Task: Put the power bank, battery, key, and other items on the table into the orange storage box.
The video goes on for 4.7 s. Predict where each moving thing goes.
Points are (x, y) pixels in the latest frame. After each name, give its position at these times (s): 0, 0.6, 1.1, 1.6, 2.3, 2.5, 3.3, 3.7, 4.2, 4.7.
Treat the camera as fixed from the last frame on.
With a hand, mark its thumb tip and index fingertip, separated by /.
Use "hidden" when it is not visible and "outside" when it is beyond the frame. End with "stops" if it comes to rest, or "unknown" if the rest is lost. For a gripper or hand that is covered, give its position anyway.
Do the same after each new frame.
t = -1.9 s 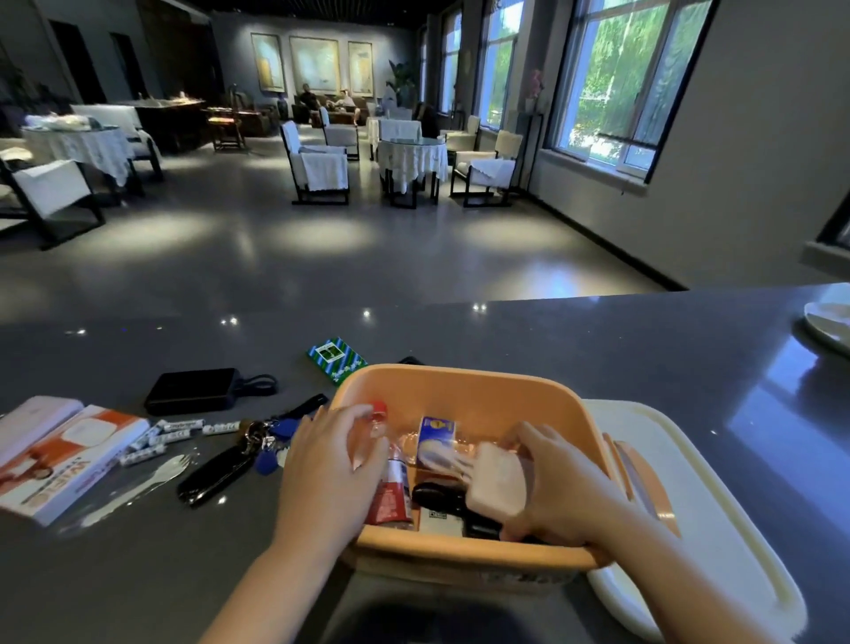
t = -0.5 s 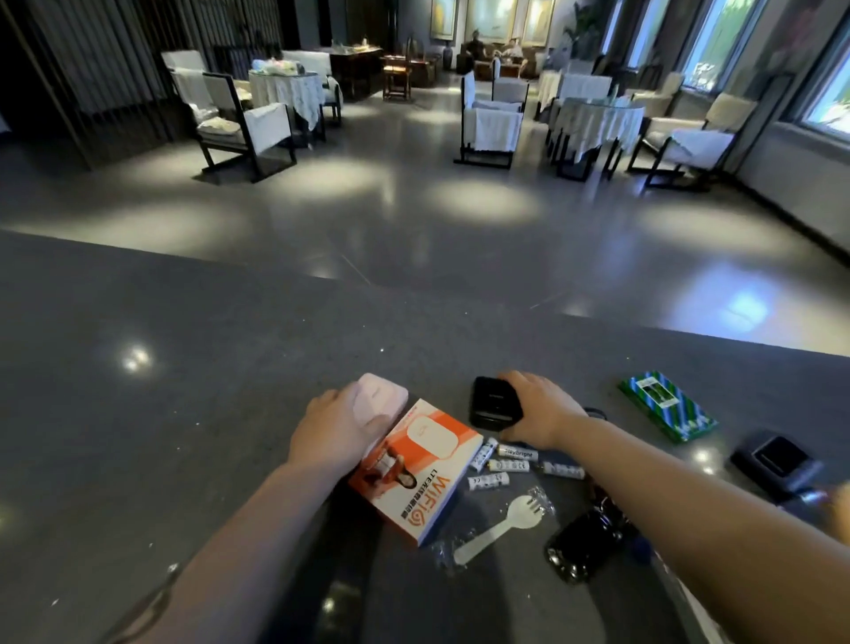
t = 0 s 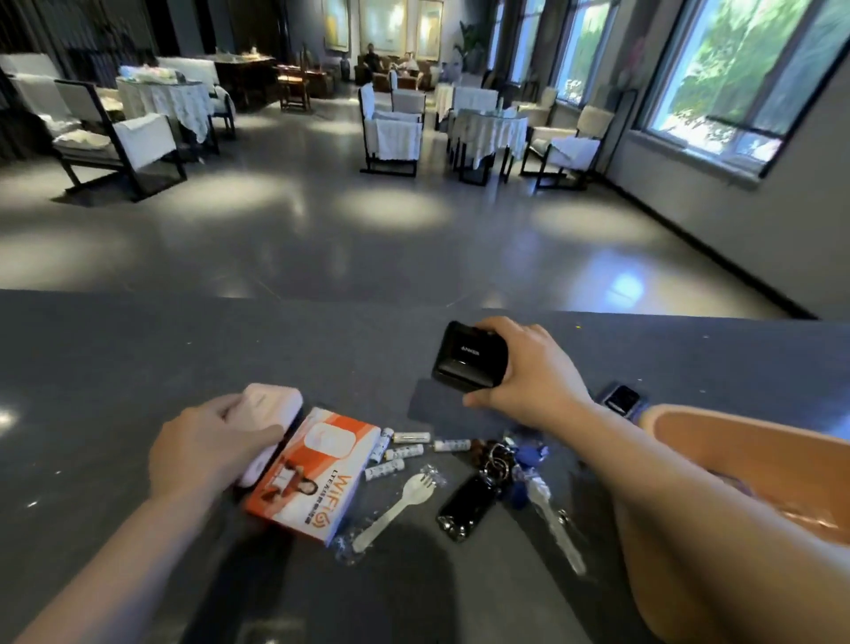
pale pink power bank with cable: (263, 422) (805, 513) outside outside (736, 470) (731, 476) (706, 483) stops
black power bank: (471, 356) (845, 487) (781, 488) (813, 508) (749, 491) (743, 490) (759, 485) stops
orange and white WiFi box: (313, 473) (313, 473) (313, 473) (313, 473) (313, 473) (313, 473) (313, 473) (332, 448) (314, 443) (361, 425)
white AA battery: (404, 451) (404, 451) (404, 451) (404, 451) (404, 451) (404, 451) (404, 451) (404, 451) (427, 458) (455, 466)
left hand: (285, 428)/(247, 395) (780, 561)/(699, 430) outside/(788, 437) outside/(839, 445) (770, 485)/(715, 438) (771, 486)/(722, 441) (473, 505)/(471, 482) (356, 480)/(317, 439) (342, 468)/(283, 427) (406, 465)/(340, 401)
right hand: (462, 400)/(473, 324) outside (790, 534)/(765, 446) outside/(847, 467) (798, 519)/(780, 478) (797, 525)/(777, 479) (594, 511)/(582, 482) (442, 501)/(429, 471) (377, 469)/(371, 444) (454, 475)/(457, 467)

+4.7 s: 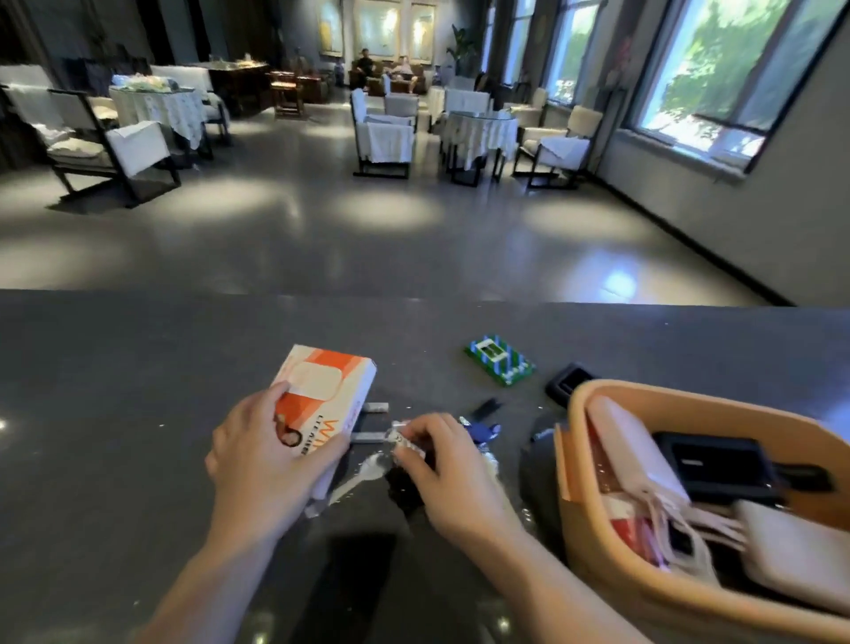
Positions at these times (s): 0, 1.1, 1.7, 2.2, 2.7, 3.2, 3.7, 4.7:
orange and white WiFi box: (319, 405) (776, 537) (779, 523) stops
wrapped white plastic spork: (356, 478) (356, 478) (356, 478) (356, 478) (361, 473) (330, 403) (372, 382) (553, 432)
white AA battery: (402, 440) outside hidden hidden hidden hidden hidden hidden
white AA battery: (369, 437) (369, 437) (369, 437) (369, 437) (369, 437) (356, 435) (392, 432) (637, 514)
white AA battery: (412, 425) (412, 425) (412, 425) (412, 425) (388, 426) (362, 427) (403, 433) (657, 523)
left hand: (349, 435)/(291, 379) (847, 596)/(829, 500) (598, 435)/(596, 402) (507, 458)/(510, 427) (360, 471)/(352, 465) (332, 409)/(320, 398) (372, 385)/(366, 377) (570, 452)/(558, 436)
right hand: (395, 445)/(398, 437) outside (785, 442)/(778, 446) (562, 454)/(546, 433) (397, 433)/(387, 414) (357, 429)/(359, 420) (392, 440)/(389, 431) (635, 521)/(642, 503)

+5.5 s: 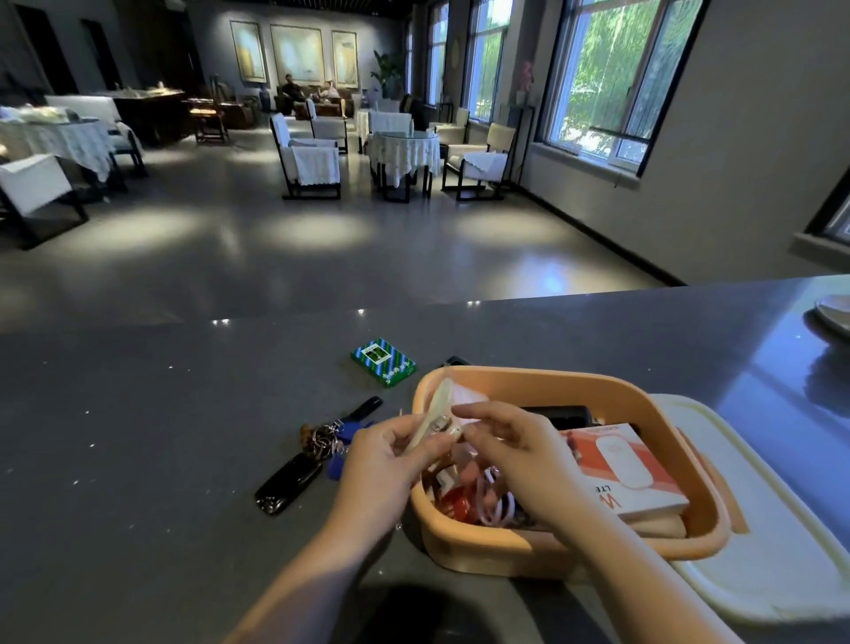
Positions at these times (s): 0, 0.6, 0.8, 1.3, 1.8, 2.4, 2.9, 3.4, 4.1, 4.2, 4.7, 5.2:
wrapped white plastic spork: (430, 416) (401, 415) (397, 416) (401, 414) (417, 415) (485, 428) hidden hidden hidden hidden hidden hidden
wrapped white plastic spork: (372, 484) (372, 484) (372, 484) (372, 484) (372, 484) (372, 484) (372, 484) (364, 493) (350, 510) (368, 495) (578, 423) (537, 408)
bunch of keys with black and blue fobs: (319, 451) (319, 451) (319, 451) (319, 451) (319, 451) (319, 451) (327, 441) (335, 438) (316, 441) (343, 412) (480, 441) (465, 464)
white AA battery: (453, 432) (435, 484) hidden hidden hidden hidden hidden hidden hidden hidden hidden hidden
left hand: (452, 437)/(457, 426) (426, 434)/(417, 426) (426, 439)/(410, 425) (423, 416)/(412, 425) (435, 418)/(426, 422) (434, 458)/(425, 419) (323, 459)/(328, 431) (315, 436)/(314, 438) (300, 414)/(313, 407) (321, 386)/(336, 378) (460, 387)/(480, 378) (447, 436)/(461, 428)
right hand: (469, 424)/(454, 409) (426, 479)/(416, 463) (431, 445)/(424, 424) (436, 454)/(437, 443) (443, 467)/(432, 445) (488, 398)/(492, 402) (411, 402)/(413, 386) (317, 472)/(306, 455) (348, 527)/(360, 514) (361, 512)/(369, 504) (575, 417)/(582, 434) (538, 406)/(538, 404)

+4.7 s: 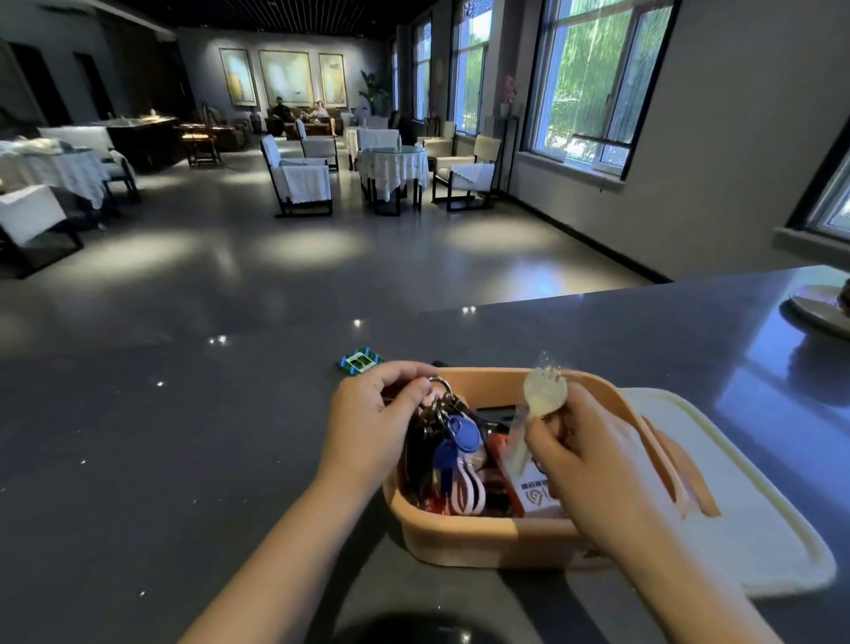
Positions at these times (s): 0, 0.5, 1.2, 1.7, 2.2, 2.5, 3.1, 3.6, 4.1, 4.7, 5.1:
orange storage box: (531, 465) (531, 465) (531, 465) (531, 465) (531, 465) (531, 465) (524, 463) (434, 481) (261, 497) (284, 490) (284, 490)
wrapped white plastic spork: (535, 412) (502, 401) (510, 407) (508, 408) (547, 361) (495, 384) hidden hidden hidden hidden hidden
bunch of keys with black and blue fobs: (441, 432) (433, 457) (460, 473) (440, 475) (117, 539) stops
green and blue striped card box: (360, 361) (360, 361) (360, 361) (360, 361) (360, 361) (360, 361) (360, 361) (360, 361) (360, 361) (370, 365) (382, 375)
left hand: (423, 383)/(440, 374) (416, 431)/(430, 423) (464, 426)/(473, 407) (433, 407)/(434, 399) (471, 439)/(460, 389) (468, 426)/(452, 384) (402, 423)/(396, 383) (301, 450)/(303, 411) (154, 445)/(162, 413) (356, 346)/(355, 329) (391, 385)/(360, 346)
right hand: (524, 404)/(531, 419) (495, 397)/(496, 396) (501, 401)/(506, 409) (500, 406)/(506, 409) (539, 360)/(543, 365) (515, 382)/(509, 375) (597, 425)/(615, 397) (527, 430)/(532, 405) (347, 435)/(369, 393) (432, 388)/(439, 363) (410, 387)/(435, 355)

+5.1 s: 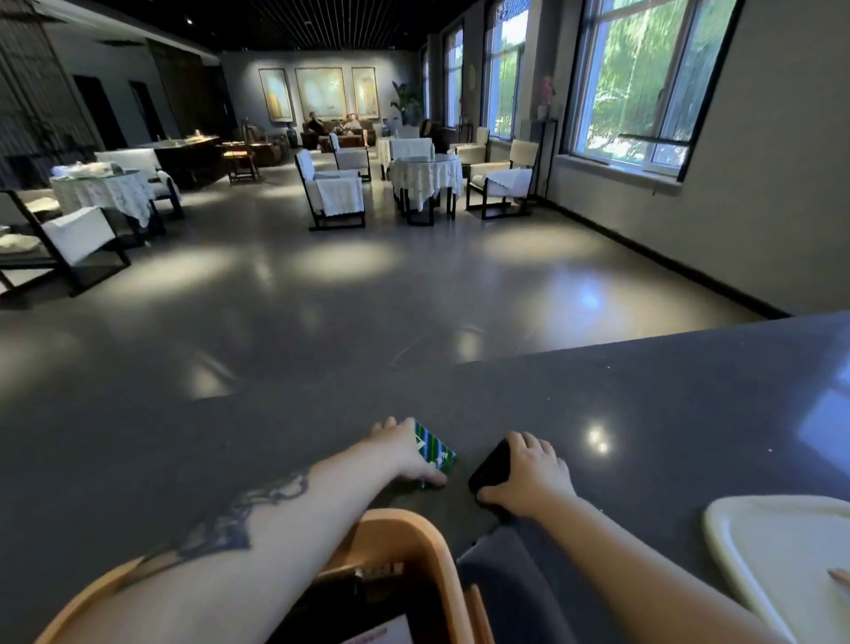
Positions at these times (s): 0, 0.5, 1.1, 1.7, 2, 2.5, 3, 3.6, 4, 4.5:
green and blue striped card box: (432, 449) (379, 380) outside outside (281, 633) (281, 616) (238, 623) stops
small black device with screen: (494, 471) (475, 456) (365, 613) (322, 567) (303, 580) (318, 552) stops
black pen: (473, 547) (473, 547) (473, 547) (473, 547) (473, 547) (473, 547) (468, 556) (460, 572) (417, 619) outside
left hand: (449, 480)/(404, 416) (397, 415)/(349, 351) outside/(223, 613) outside/(205, 637) outside/(227, 613) outside/(283, 598) outside/(378, 569) outside/(360, 581) outside/(351, 591) outside/(427, 602)
right hand: (475, 487)/(505, 435) (444, 493)/(473, 403) outside/(351, 597) (317, 591)/(329, 547) outside/(287, 605) (339, 643)/(328, 573) (496, 559)/(481, 514) (460, 513)/(463, 522) (410, 610)/(424, 602) (511, 641)/(522, 642)

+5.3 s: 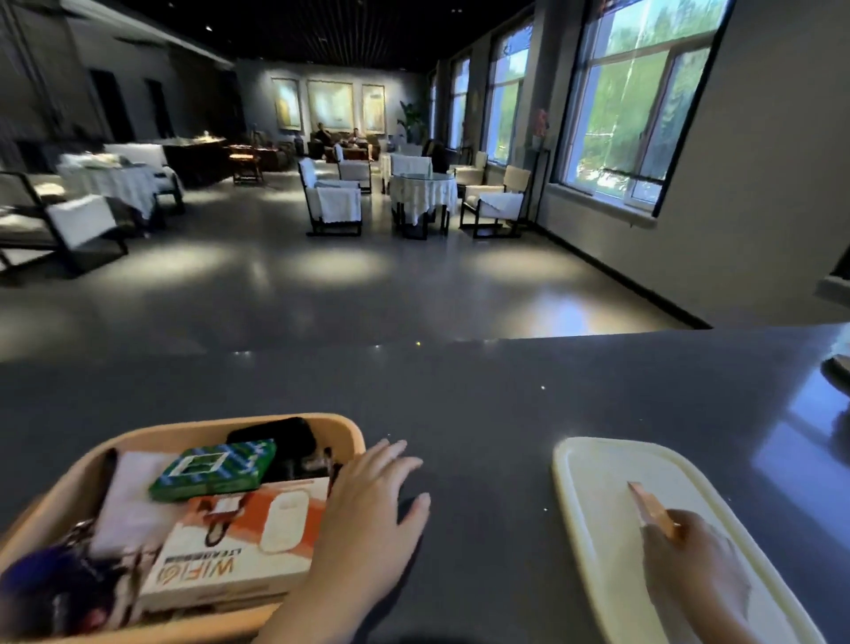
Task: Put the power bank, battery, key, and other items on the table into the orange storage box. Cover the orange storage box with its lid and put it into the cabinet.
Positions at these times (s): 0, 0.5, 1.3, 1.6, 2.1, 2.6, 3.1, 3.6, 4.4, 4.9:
orange storage box: (179, 531) (179, 531) (179, 531) (179, 531) (179, 531) (179, 531) (179, 531) (179, 531) (179, 531) outside
cream lid with orange handle: (671, 538) (456, 439) (38, 549) (109, 535) (149, 518) (162, 524) (162, 524) (162, 524) (162, 524) (177, 521)
left hand: (429, 476)/(426, 439) (302, 473)/(299, 428) (130, 494)/(146, 457) (212, 475)/(219, 440) (297, 473)/(281, 423) (294, 485)/(275, 426) (240, 453)/(240, 425) (47, 531)/(55, 533) (30, 524)/(37, 487) (82, 507)/(67, 472)
right hand: (652, 519)/(665, 521) (485, 401)/(483, 372) (164, 489)/(152, 475) (210, 499)/(201, 474) (293, 483)/(371, 430) (319, 490)/(339, 476) (261, 491)/(285, 432) (114, 518)/(131, 472) (112, 524)/(125, 474) (309, 482)/(335, 441)

